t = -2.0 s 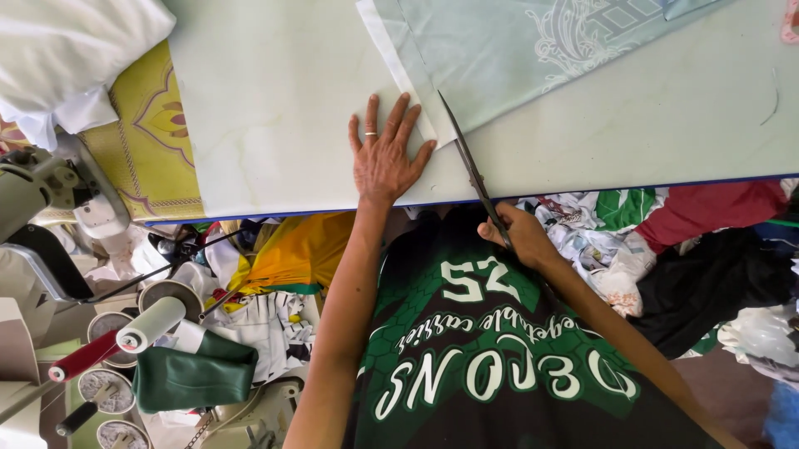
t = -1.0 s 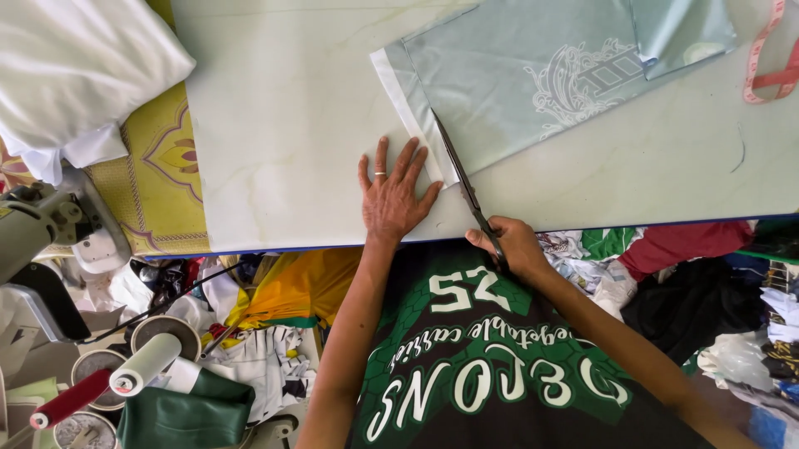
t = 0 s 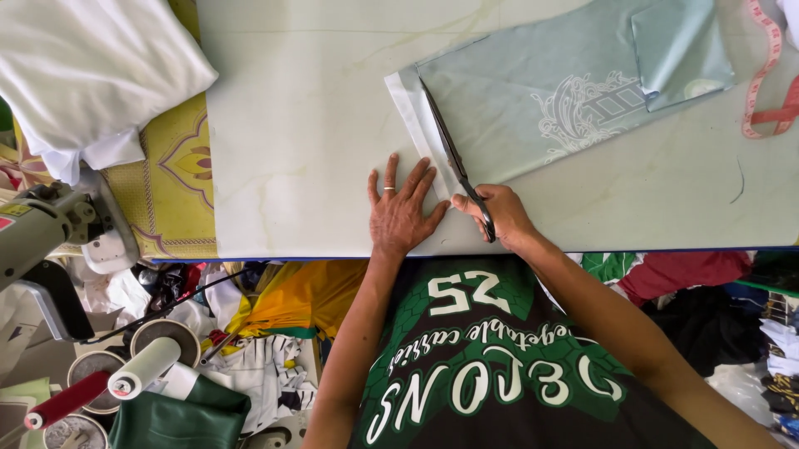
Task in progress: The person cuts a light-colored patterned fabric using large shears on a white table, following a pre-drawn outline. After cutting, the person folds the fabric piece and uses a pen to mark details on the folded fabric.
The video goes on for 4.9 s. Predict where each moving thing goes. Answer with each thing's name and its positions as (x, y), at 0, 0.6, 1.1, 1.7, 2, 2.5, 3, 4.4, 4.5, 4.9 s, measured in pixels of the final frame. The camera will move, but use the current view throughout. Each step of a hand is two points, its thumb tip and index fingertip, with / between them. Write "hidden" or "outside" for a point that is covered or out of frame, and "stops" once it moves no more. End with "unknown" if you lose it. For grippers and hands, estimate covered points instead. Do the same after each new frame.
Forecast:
large black shears: (457, 166) (449, 141) (582, 153) (736, 182) (744, 182) stops
pale blue patterned fabric: (562, 94) (570, 91) (596, 82) (586, 103) (620, 98) (558, 104) (544, 99) (600, 130) (581, 138) (580, 126)
white fabric strip: (421, 135) (424, 136) (440, 195) (448, 194) stops
left hand: (445, 202)/(433, 169) (447, 203)/(433, 170) (459, 193)/(446, 198) (401, 177)/(400, 173) (565, 137)/(601, 104) (494, 140)/(473, 139) (539, 113)/(486, 104) (540, 168)/(540, 154) (537, 162)/(548, 138) (575, 54)/(582, 29)
right hand: (450, 196)/(473, 216) (439, 173)/(465, 190) (573, 197)/(588, 208) (720, 227)/(745, 232) (687, 160)/(697, 157) (615, 119)/(620, 106) (620, 158)/(645, 138) outside outside outside

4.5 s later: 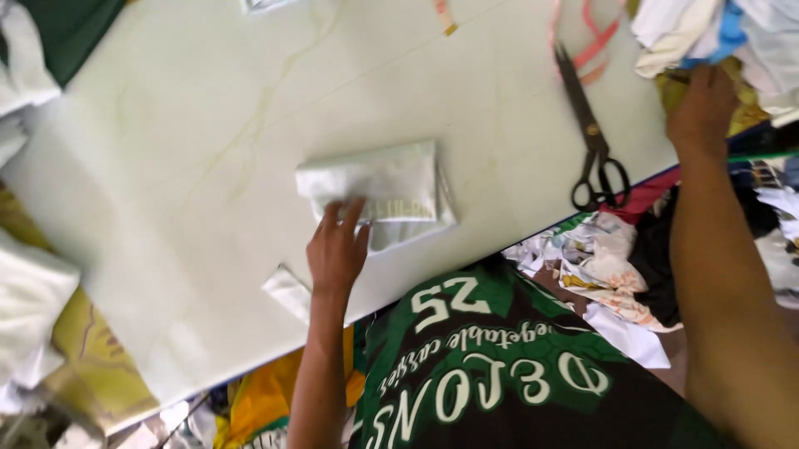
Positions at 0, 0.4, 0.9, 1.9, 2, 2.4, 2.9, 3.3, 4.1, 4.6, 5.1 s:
pale blue patterned fabric: (378, 197) (381, 180) (367, 139) (384, 174) (391, 170) (395, 106) (363, 97) (357, 131) (339, 137) stops
ballpoint pen: hidden (684, 89) (441, 175) (496, 219) (475, 205) (502, 165) (463, 205) (506, 197) (464, 183) (461, 179) (467, 184)
left hand: (365, 225)/(362, 200) (335, 126)/(324, 106) (352, 143)/(345, 132) (396, 126)/(403, 124) (389, 125)/(396, 122) (283, 27)/(300, 8) (336, 154)/(325, 133) (379, 222)/(363, 185) (415, 208)/(395, 167) stops
right hand: (674, 89)/(697, 71) (683, 123)/(692, 93) (438, 178)/(438, 174) (481, 216)/(493, 232) (441, 216)/(471, 211) (504, 170)/(497, 151) (464, 213)/(458, 193) (497, 197)/(491, 175) (446, 174)/(436, 168) stops

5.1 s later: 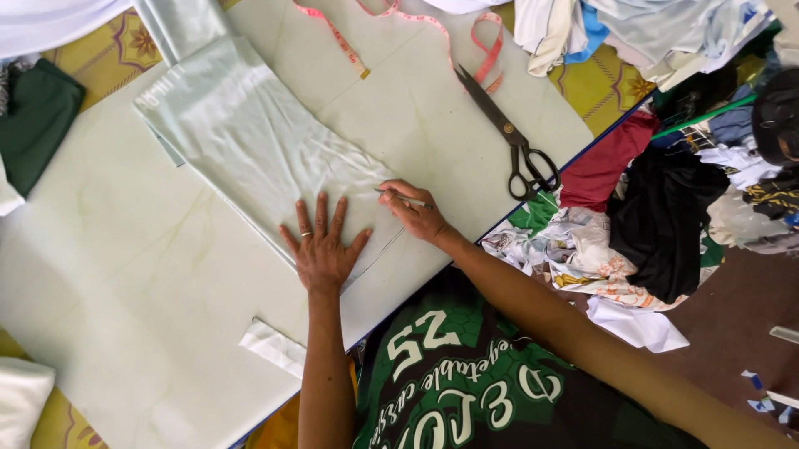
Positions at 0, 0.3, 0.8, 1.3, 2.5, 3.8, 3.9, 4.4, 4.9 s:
ballpoint pen: (407, 200) (421, 190) (398, 200) (401, 205) (399, 202) stops
right hand: (388, 195)/(380, 190) (399, 189)/(393, 182) (372, 207)/(369, 202) stops

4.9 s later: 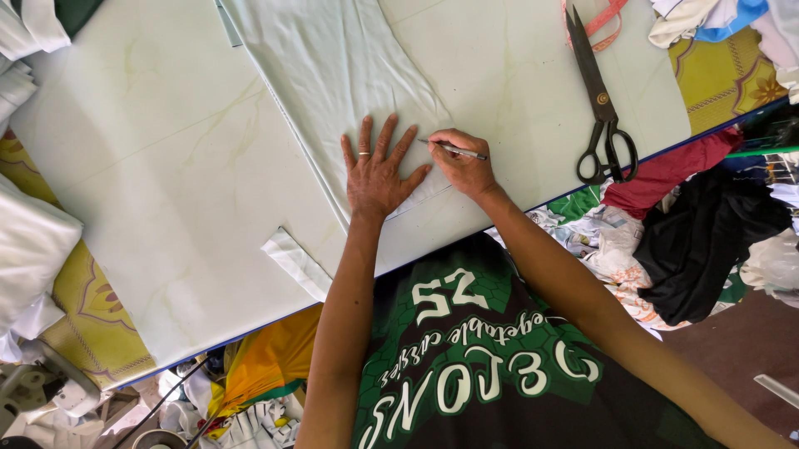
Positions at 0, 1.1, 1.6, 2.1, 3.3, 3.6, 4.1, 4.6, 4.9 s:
ballpoint pen: (454, 148) (454, 148) (456, 149) (459, 148) (459, 148) (459, 148) (462, 147) (546, 116) (526, 114)
left hand: (428, 167)/(416, 127) (429, 167)/(416, 127) (429, 167)/(416, 127) (429, 168)/(417, 127) (430, 168)/(416, 127) (430, 167)/(416, 127) (429, 168)/(417, 128) (407, 214)/(400, 194) (424, 214)/(421, 212)
right hand: (430, 144)/(428, 140) (432, 142)/(429, 139) (433, 143)/(430, 140) (435, 142)/(432, 139) (438, 142)/(434, 139) (438, 142)/(434, 139) (440, 141)/(436, 138) (547, 107)/(541, 93) (535, 133)/(517, 93)

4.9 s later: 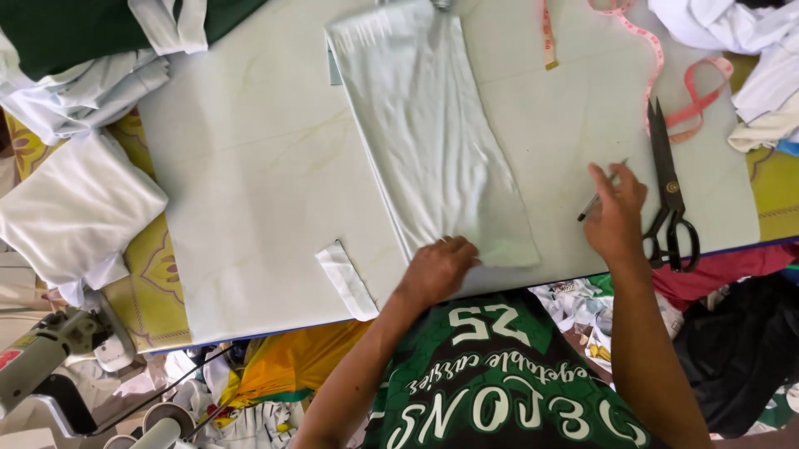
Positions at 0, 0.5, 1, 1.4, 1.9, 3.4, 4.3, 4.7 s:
pale blue patterned fabric: (424, 140) (423, 158) (345, 36) (385, 141) (397, 122) (288, 64) stops
ballpoint pen: (602, 192) (546, 151) (546, 151) (546, 151) hidden (609, 144) (530, 193) (552, 153)
pale blue patterned fabric: hidden outside outside outside outside (397, 83) (481, 149) (456, 150)
left hand: (476, 259)/(473, 257) (384, 172)/(369, 175) (247, 39)/(206, 19) (365, 238)/(361, 221) (353, 147)/(317, 137) (455, 170)/(463, 155) (402, 131)/(397, 128) (351, 175)/(341, 163)
right hand: (597, 206)/(588, 167) (475, 154)/(491, 145) outside (467, 215)/(459, 201) (501, 131)/(511, 116) (614, 164)/(614, 146) (509, 197)/(536, 179) (562, 174)/(581, 151)

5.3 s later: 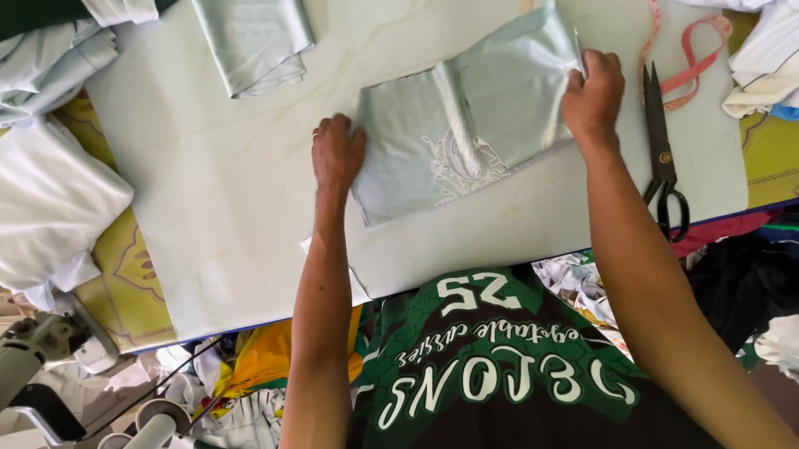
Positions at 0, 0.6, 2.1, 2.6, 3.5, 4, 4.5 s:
ballpoint pen: (581, 56) (556, 153) (519, 192) stops
pale blue patterned fabric: (464, 125) (481, 118) (485, 122) stops
left hand: (355, 129)/(342, 128) (462, 210)/(460, 190) (471, 191)/(477, 151) stops
right hand: (579, 71)/(581, 62) (564, 134)/(555, 116) (501, 177)/(501, 172) stops

